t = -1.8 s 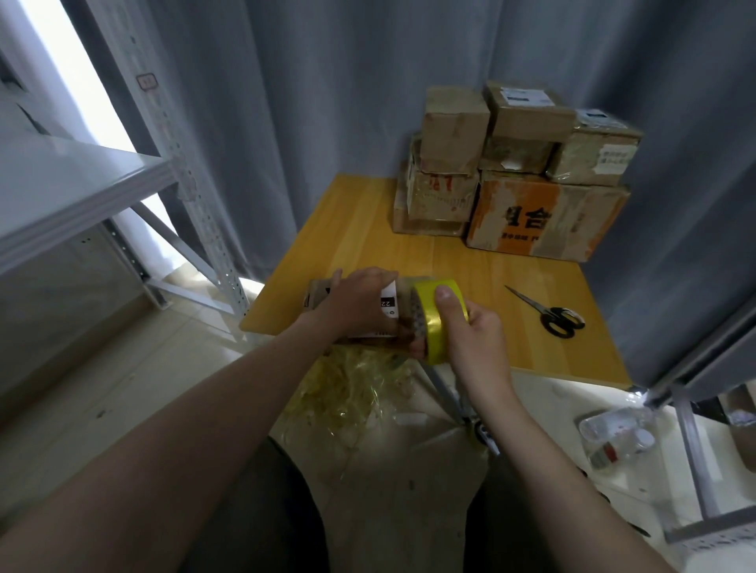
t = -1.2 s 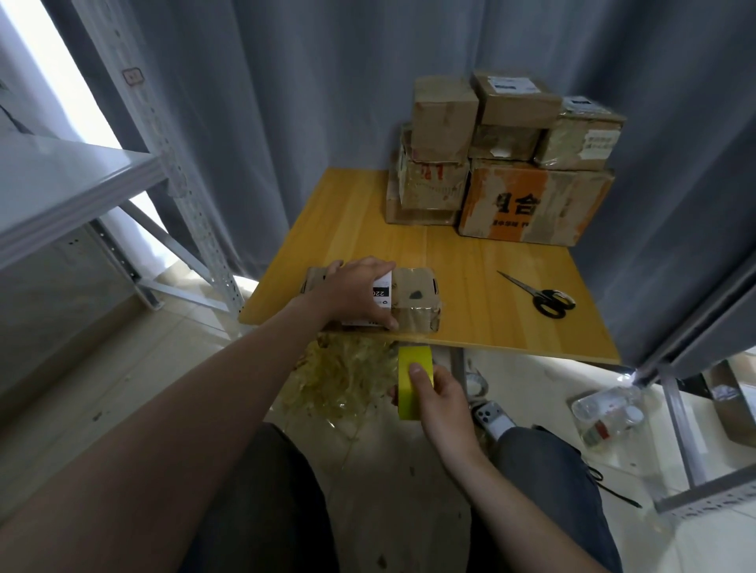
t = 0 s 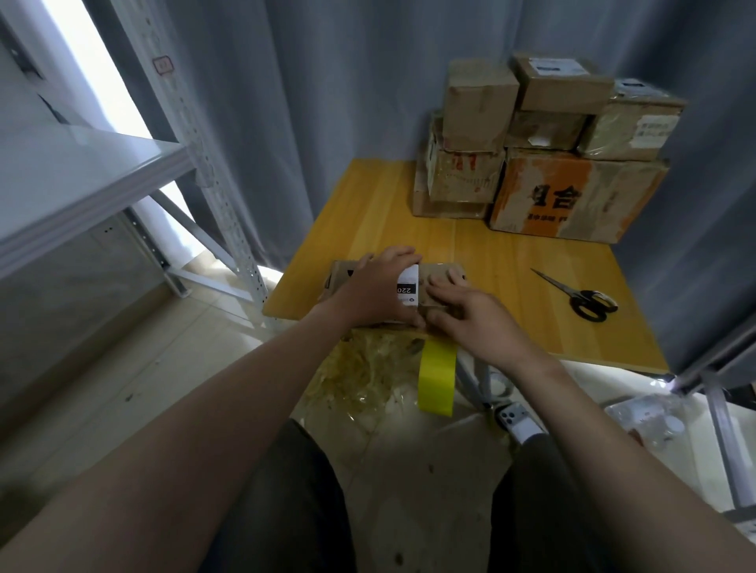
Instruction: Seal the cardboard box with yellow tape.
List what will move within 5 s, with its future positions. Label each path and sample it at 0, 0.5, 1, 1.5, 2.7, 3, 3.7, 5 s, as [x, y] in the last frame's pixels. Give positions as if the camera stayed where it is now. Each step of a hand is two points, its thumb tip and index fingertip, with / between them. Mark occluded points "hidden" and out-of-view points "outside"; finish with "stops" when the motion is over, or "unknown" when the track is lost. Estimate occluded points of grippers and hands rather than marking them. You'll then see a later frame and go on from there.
small cardboard box with white 220 label: [399, 292] [397, 299] [430, 294] stops
roll of yellow tape: [437, 377] [438, 379] [448, 381] [434, 383] [403, 395] [399, 395] [401, 398] [389, 395]
black-handled scissors: [580, 298] [580, 298] [570, 288] [536, 312] [411, 246] [448, 312] [466, 356] [552, 284]
left hand: [426, 322]/[418, 255] [437, 338]/[430, 343] [461, 335]/[451, 332] [454, 334]/[451, 326] [426, 342]/[428, 355] [431, 341]/[428, 355] [436, 350]/[433, 355] [431, 357]/[431, 369]
right hand: [427, 314]/[427, 275] [443, 321]/[430, 287] [580, 290]/[583, 289] [531, 318]/[549, 330] [410, 263]/[414, 263] [437, 332]/[439, 327] [464, 376]/[474, 378] [528, 299]/[546, 306]

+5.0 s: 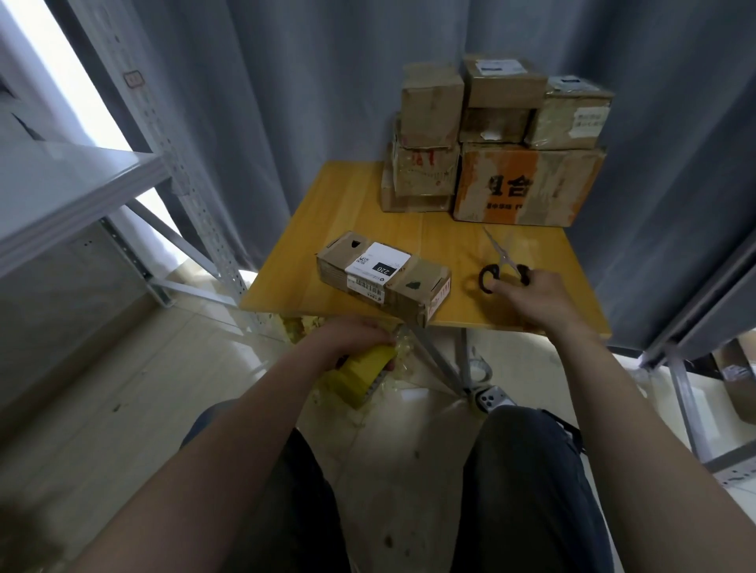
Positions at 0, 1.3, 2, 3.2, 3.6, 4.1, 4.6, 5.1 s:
roll of yellow tape: [360, 373] [370, 325] [346, 364] [353, 376] [353, 376] [354, 375] [355, 377] [362, 356]
black-handled scissors: [504, 263] [498, 278] stops
left hand: [396, 335]/[397, 346] [383, 306]/[353, 250] [364, 319]/[370, 330] [374, 322]/[367, 340] [360, 290]/[361, 322] [358, 293]/[361, 321] [358, 291]/[366, 331] [358, 284]/[353, 313]
right hand: [484, 278]/[502, 285] [375, 282]/[374, 287] [368, 196]/[370, 197] [364, 228]/[366, 239] [350, 217]/[352, 225] [350, 243]/[355, 249] [347, 238]/[361, 255] [356, 241]/[363, 257]

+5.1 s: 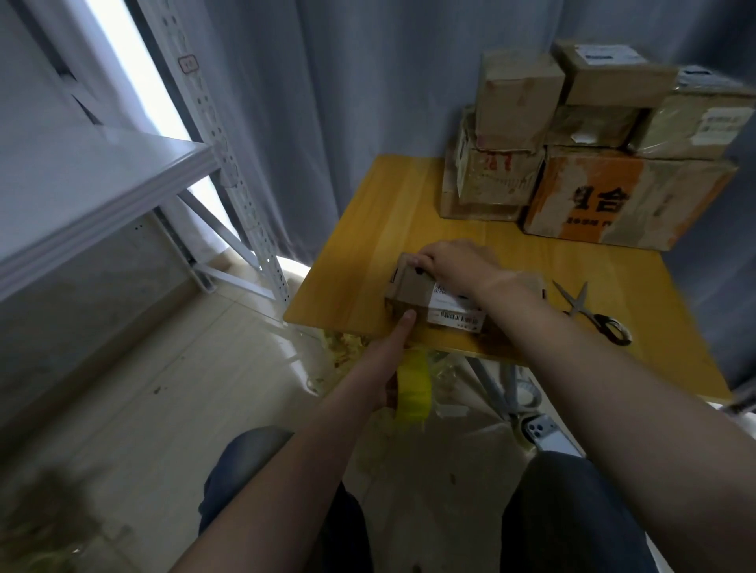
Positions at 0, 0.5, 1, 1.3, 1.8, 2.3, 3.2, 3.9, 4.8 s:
small cardboard box with white 220 label: [458, 302] [458, 302] [453, 307] [458, 307] [461, 306] [468, 292] [455, 294] [456, 266] [438, 271]
roll of yellow tape: [413, 389] [412, 385] [414, 413] [426, 422] [424, 410] [449, 392] [435, 372] [415, 278] [421, 313]
left hand: [416, 308]/[403, 335] [423, 309]/[412, 341] [424, 369]/[423, 373] [427, 394]/[436, 384] [393, 351]/[402, 290] [415, 340]/[412, 271] [408, 315]/[433, 290] [381, 270]/[382, 279] [411, 321]/[379, 268]
right hand: [415, 256]/[420, 272] [401, 305]/[405, 258] [419, 275]/[441, 305] [416, 378]/[416, 391] [417, 388]/[410, 402] [449, 362]/[442, 389] [450, 341]/[451, 380] [427, 254]/[428, 294] [432, 266]/[427, 316]

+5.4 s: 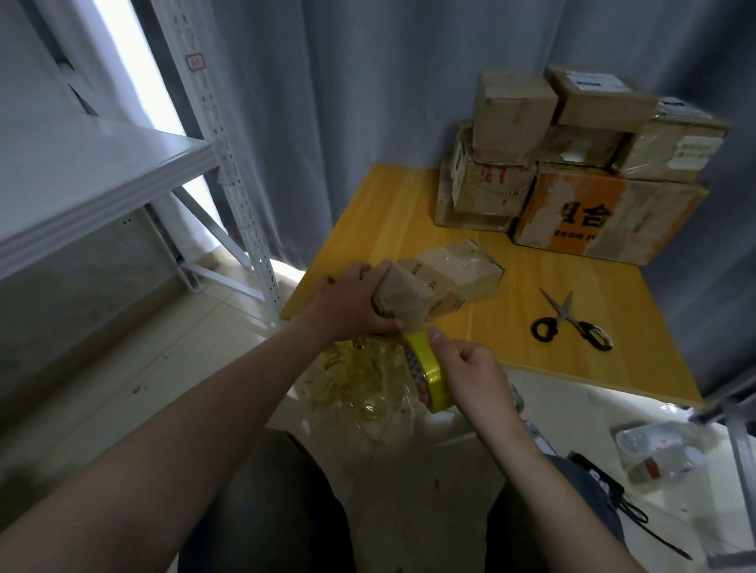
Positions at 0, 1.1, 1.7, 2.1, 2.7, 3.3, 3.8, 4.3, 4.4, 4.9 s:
small cardboard box with white 220 label: [437, 285] [468, 296] [461, 274] [455, 271] [448, 287] [457, 296] [456, 280] [446, 271] [446, 269] [438, 284]
roll of yellow tape: [428, 371] [465, 351] [441, 299] [441, 310] [447, 372] [442, 366] [427, 308] [409, 277] [409, 276] [420, 363]
left hand: [401, 323]/[385, 258] [425, 302]/[440, 277] [401, 331]/[406, 284] [405, 316]/[397, 270] [410, 319]/[403, 252] [409, 309]/[425, 270] [388, 273]/[403, 273] [401, 329]/[367, 259] [397, 325]/[369, 262] [398, 325]/[378, 259]
right hand: [433, 326]/[422, 371] [481, 321]/[461, 339] [443, 267]/[438, 288] [435, 268]/[443, 308] [434, 334]/[437, 357] [434, 333]/[432, 351] [437, 304]/[427, 299] [414, 251]/[409, 280] [412, 250]/[408, 279] [417, 329]/[409, 354]

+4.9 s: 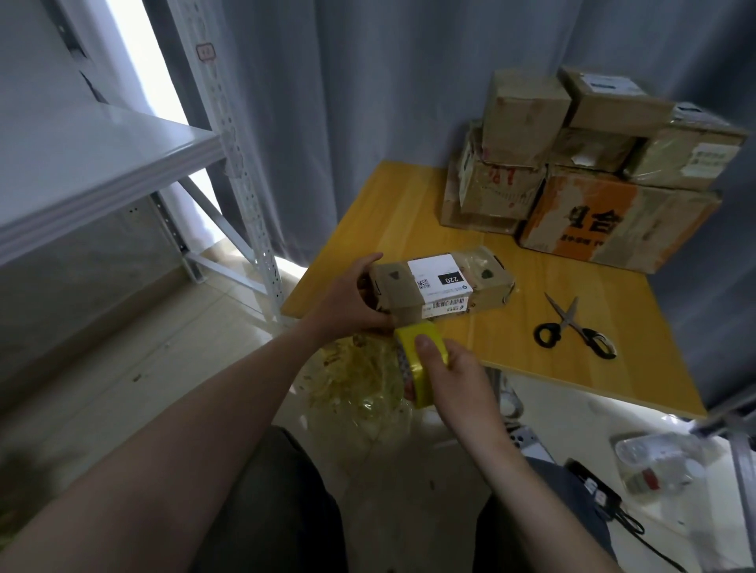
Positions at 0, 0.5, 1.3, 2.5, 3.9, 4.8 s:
small cardboard box with white 220 label: [441, 285] [452, 294] [459, 304] [473, 327] stops
roll of yellow tape: [419, 364] [408, 377] [387, 383] [396, 418] [359, 383] [353, 393]
black-handled scissors: [569, 325] [569, 325] [569, 325] [575, 334] [381, 263] [451, 372]
left hand: [399, 325]/[382, 257] [396, 325]/[412, 283] [392, 315]/[418, 275] [417, 376]/[421, 363] [391, 343]/[391, 354] [392, 352]/[378, 348]
right hand: [417, 329]/[408, 354] [414, 348]/[397, 361] [392, 361]/[375, 372] [576, 330]/[594, 353] [387, 276]/[389, 278] [438, 392]/[455, 386]

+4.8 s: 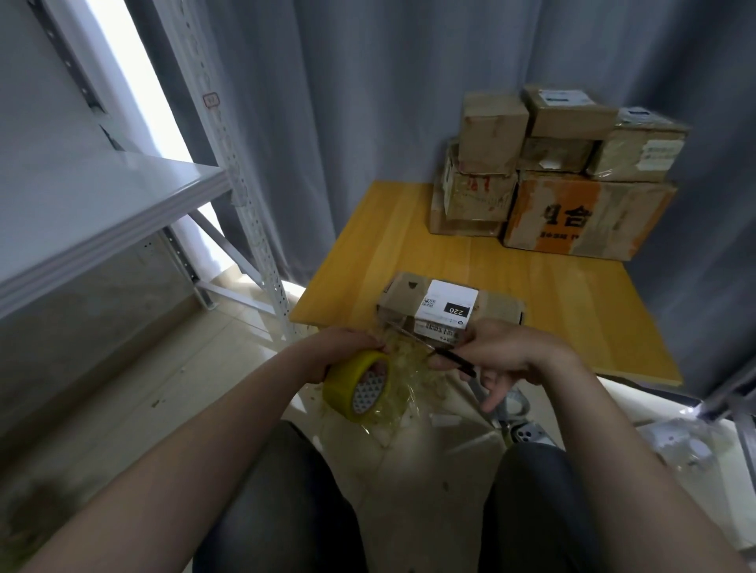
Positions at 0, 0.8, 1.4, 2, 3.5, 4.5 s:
small cardboard box with white 220 label: [450, 310] [450, 310] [450, 310] [450, 310] [410, 274] [383, 212]
roll of yellow tape: [358, 385] [362, 390] [351, 396] [411, 327] [347, 294] [363, 267]
black-handled scissors: [439, 351] [426, 352] [443, 374] [553, 302] [545, 296] [545, 296]
left hand: [391, 345]/[379, 345] [392, 351]/[386, 346] [389, 364]/[384, 367] [438, 282]/[440, 289] [342, 252]/[358, 261] [359, 227]/[371, 239]
right hand: [431, 371]/[447, 367] [424, 369]/[430, 359] [436, 396]/[448, 377] [537, 305]/[561, 302] [419, 299]/[393, 304] [403, 239]/[387, 234]

